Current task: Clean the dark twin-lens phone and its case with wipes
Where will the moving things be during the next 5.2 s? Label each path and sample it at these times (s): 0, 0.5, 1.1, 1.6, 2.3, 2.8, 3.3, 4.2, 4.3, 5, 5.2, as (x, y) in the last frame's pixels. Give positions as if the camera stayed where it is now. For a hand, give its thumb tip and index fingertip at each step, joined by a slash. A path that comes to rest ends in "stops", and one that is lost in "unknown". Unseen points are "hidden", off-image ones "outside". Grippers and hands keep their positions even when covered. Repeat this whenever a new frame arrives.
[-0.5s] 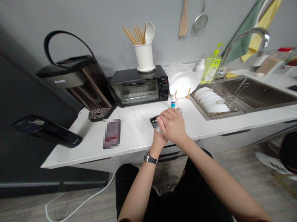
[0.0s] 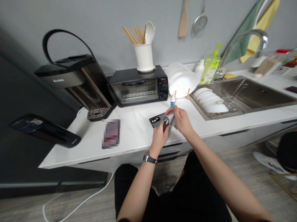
white cleaning wipe: (172, 119) (161, 122) (157, 125) (155, 126) (159, 123) (158, 122) (156, 131) (173, 116) (178, 119) (177, 120) (172, 123)
right hand: (173, 105)/(165, 115) (164, 110)/(161, 117) (156, 113)/(156, 119) (157, 115)/(156, 119) (163, 110)/(163, 116) (160, 111)/(160, 117) (156, 118)/(157, 122) (175, 110)/(175, 117) (182, 111)/(181, 120) (180, 113)/(177, 119) (173, 116)/(171, 121)

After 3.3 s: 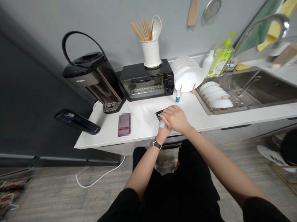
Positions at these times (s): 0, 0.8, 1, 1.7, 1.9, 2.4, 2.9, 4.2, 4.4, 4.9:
white cleaning wipe: (162, 124) (177, 112) (181, 114) (181, 114) (176, 117) (182, 114) (179, 116) (181, 116) (178, 115) (183, 112)
right hand: (162, 114)/(163, 117) (179, 107)/(178, 112) (186, 107)/(184, 115) (184, 108)/(181, 114) (177, 111)/(175, 115) (185, 107)/(183, 112) (181, 110)/(178, 113) (183, 110)/(179, 113) (178, 111)/(175, 113) (186, 106)/(182, 109)

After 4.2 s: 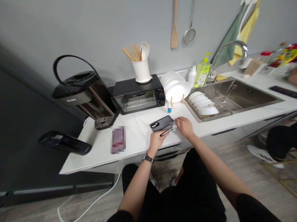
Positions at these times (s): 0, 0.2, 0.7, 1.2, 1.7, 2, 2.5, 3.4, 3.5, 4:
white cleaning wipe: (174, 126) (171, 125) (176, 122) (173, 125) (165, 130) (169, 127) (171, 125) (172, 128) (173, 128) (165, 125)
left hand: (167, 133)/(168, 131) (166, 133)/(167, 132) (167, 132)/(167, 131) (166, 134)/(167, 132) (164, 134)/(165, 136) (165, 133)/(165, 135) (166, 132)/(165, 135) (169, 126)/(167, 124) (170, 126)/(169, 123) (169, 125)/(171, 126)
right hand: (175, 120)/(172, 123) (171, 121)/(168, 124) (178, 116)/(174, 119) (173, 120)/(172, 123) (167, 124)/(166, 126) (170, 121)/(168, 123) (173, 119)/(170, 122) (173, 119)/(168, 123) (172, 118)/(167, 121) (165, 116)/(167, 121)

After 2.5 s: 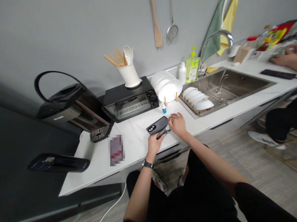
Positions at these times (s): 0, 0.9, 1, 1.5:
white cleaning wipe: (168, 127) (170, 129) (171, 129) (162, 128)
left hand: (164, 135)/(164, 137) (166, 129)/(164, 127) (167, 128)/(165, 125) (166, 127)/(168, 128)
right hand: (169, 120)/(167, 123) (169, 121)/(165, 124) (168, 120)/(164, 123) (160, 119)/(163, 124)

